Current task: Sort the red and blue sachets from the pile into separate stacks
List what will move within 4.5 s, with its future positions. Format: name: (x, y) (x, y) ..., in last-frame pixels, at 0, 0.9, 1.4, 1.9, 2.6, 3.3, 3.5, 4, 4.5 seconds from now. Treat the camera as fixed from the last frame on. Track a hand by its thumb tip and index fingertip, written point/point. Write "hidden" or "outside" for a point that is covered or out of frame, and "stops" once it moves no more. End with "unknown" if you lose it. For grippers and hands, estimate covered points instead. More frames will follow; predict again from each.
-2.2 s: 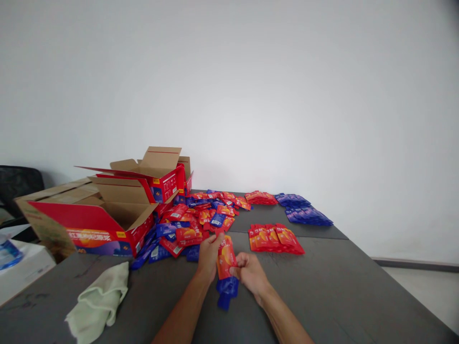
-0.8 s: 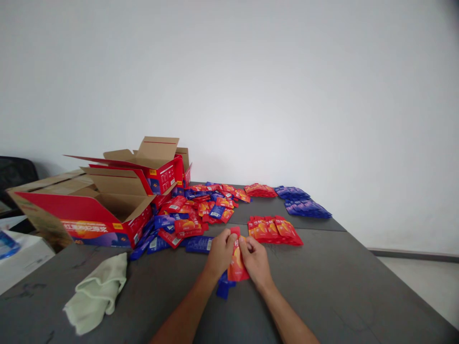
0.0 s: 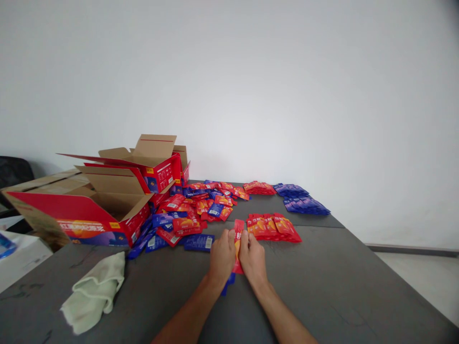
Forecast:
red sachet: (238, 247) (242, 249) (248, 227) (270, 218) (270, 222) (258, 224) (255, 227) stops
red sachet: (186, 226) (186, 226) (186, 226) (186, 226) (186, 226) (186, 226) (186, 226) (188, 225) (204, 229)
left hand: (233, 232)/(236, 240) (237, 237)/(242, 246) (249, 231)/(247, 232) (269, 228)/(268, 222) (272, 232)/(267, 224) (257, 233)/(254, 222) (241, 234)/(239, 223) (194, 237)/(196, 223) (201, 240)/(203, 229)
right hand: (246, 234)/(241, 243) (252, 231)/(246, 242) (256, 234)/(256, 228) (277, 231)/(276, 221) (280, 234)/(280, 227) (266, 234)/(264, 225) (254, 235)/(250, 226) (218, 242)/(214, 237) (222, 243)/(215, 236)

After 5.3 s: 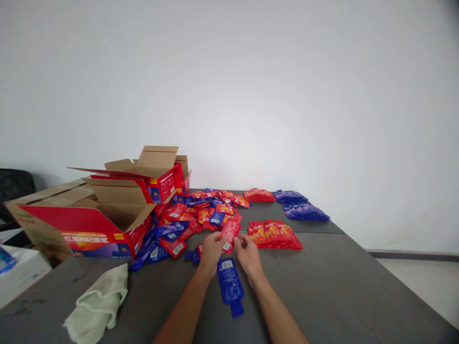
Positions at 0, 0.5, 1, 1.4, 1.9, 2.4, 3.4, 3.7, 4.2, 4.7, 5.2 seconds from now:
red sachet: (229, 233) (227, 233) (223, 248) (223, 259) (227, 263) (228, 263) (228, 249) (228, 241) (223, 235) (228, 232) (222, 246)
left hand: (228, 237)/(230, 236) (229, 248)/(229, 243) (227, 241)/(228, 240) (220, 234)/(220, 244) (222, 236)/(223, 247) (224, 235)/(225, 244) (222, 234)/(221, 241) (226, 235)/(234, 239) (218, 233)/(221, 233) (233, 246)/(231, 247) (225, 239)/(226, 236)
right hand: (235, 237)/(234, 236) (231, 241)/(232, 246) (229, 241)/(229, 249) (226, 242)/(229, 254) (233, 238)/(227, 248) (232, 238)/(229, 250) (238, 234)/(239, 251) (236, 236)/(231, 248) (229, 240)/(229, 248) (234, 237)/(234, 249) (229, 240)/(230, 248)

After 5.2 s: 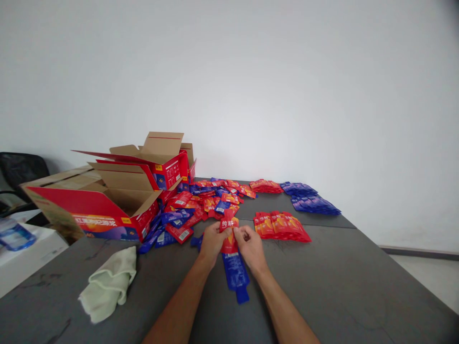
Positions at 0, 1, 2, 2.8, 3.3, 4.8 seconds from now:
red sachet: (229, 234) (236, 235) (277, 225) (272, 220) (266, 223) (265, 221)
red sachet: (209, 237) (209, 237) (209, 237) (209, 237) (209, 237) (240, 252)
left hand: (233, 228)/(233, 225) (234, 227)/(233, 228) (274, 220)/(272, 216) (284, 234)/(278, 219) (257, 233)/(255, 222) (246, 233)/(245, 238)
right hand: (237, 229)/(237, 237) (236, 243)/(238, 243) (291, 234)/(288, 223) (298, 244)/(292, 224) (275, 238)/(267, 224) (252, 231)/(250, 236)

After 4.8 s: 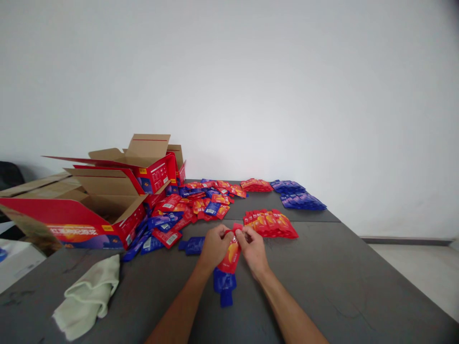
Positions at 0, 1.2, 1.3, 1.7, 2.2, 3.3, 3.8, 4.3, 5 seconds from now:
red sachet: (230, 252) (234, 237) (237, 232) (241, 238) (244, 245) (255, 247) (266, 218) (265, 220) (260, 222)
left hand: (232, 233)/(232, 239) (233, 229)/(233, 239) (241, 239)/(239, 243) (245, 253)/(243, 249) (247, 265)/(246, 262) (250, 255)/(250, 255) (262, 224)/(262, 217) unknown
right hand: (237, 231)/(236, 236) (239, 230)/(243, 243) (242, 229)/(246, 241) (249, 227)/(247, 237) (250, 227)/(250, 236) (260, 222)/(260, 236) (275, 232)/(273, 220) (279, 227)/(272, 219) (280, 241)/(281, 219)

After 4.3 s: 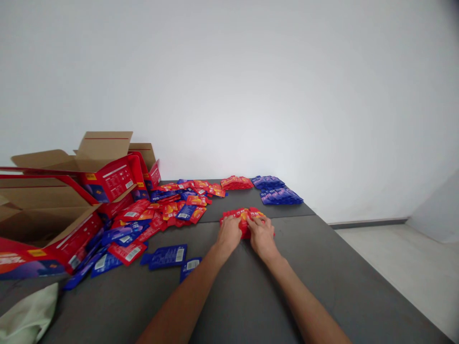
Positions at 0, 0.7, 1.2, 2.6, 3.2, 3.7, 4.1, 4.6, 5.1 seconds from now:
red sachet: (240, 221) (234, 223) (232, 223) (231, 201) (230, 195) (229, 196) (227, 200) stops
row of overlapping red sachets: (245, 221) (245, 222) (244, 222) (243, 201) (241, 195) (239, 195) (239, 199) stops
blue sachet: (189, 273) (189, 273) (189, 273) (189, 273) (189, 273) (189, 273) (189, 273) (189, 273) (190, 286)
right hand: (253, 228)/(246, 220) (254, 242)/(255, 219) (254, 235)/(252, 221) (250, 209)/(248, 200) (247, 203)/(246, 194) (246, 204)/(245, 190) (232, 218)/(229, 203) (199, 264)/(195, 251) (192, 300)/(191, 255)

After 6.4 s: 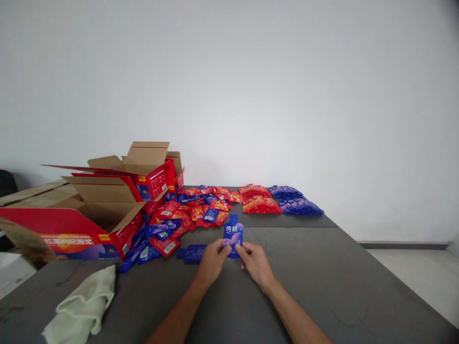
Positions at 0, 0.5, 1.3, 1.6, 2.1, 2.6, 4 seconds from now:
blue sachet: (232, 238) (230, 237) (246, 237) (248, 236) (249, 235) stops
blue sachet: (194, 254) (194, 254) (197, 250) (210, 246) (220, 247) (220, 239) (227, 248)
left hand: (230, 245)/(232, 246) (234, 247)/(231, 246) (223, 257)/(221, 246) (224, 263)/(233, 251) (231, 257)/(222, 246) (223, 248)/(223, 244) (229, 242)/(229, 239)
right hand: (237, 246)/(237, 256) (235, 248)/(235, 248) (253, 241)/(250, 236) (254, 240)/(251, 237) (251, 249)/(244, 239) (254, 250)/(247, 238) (232, 258)/(237, 262)

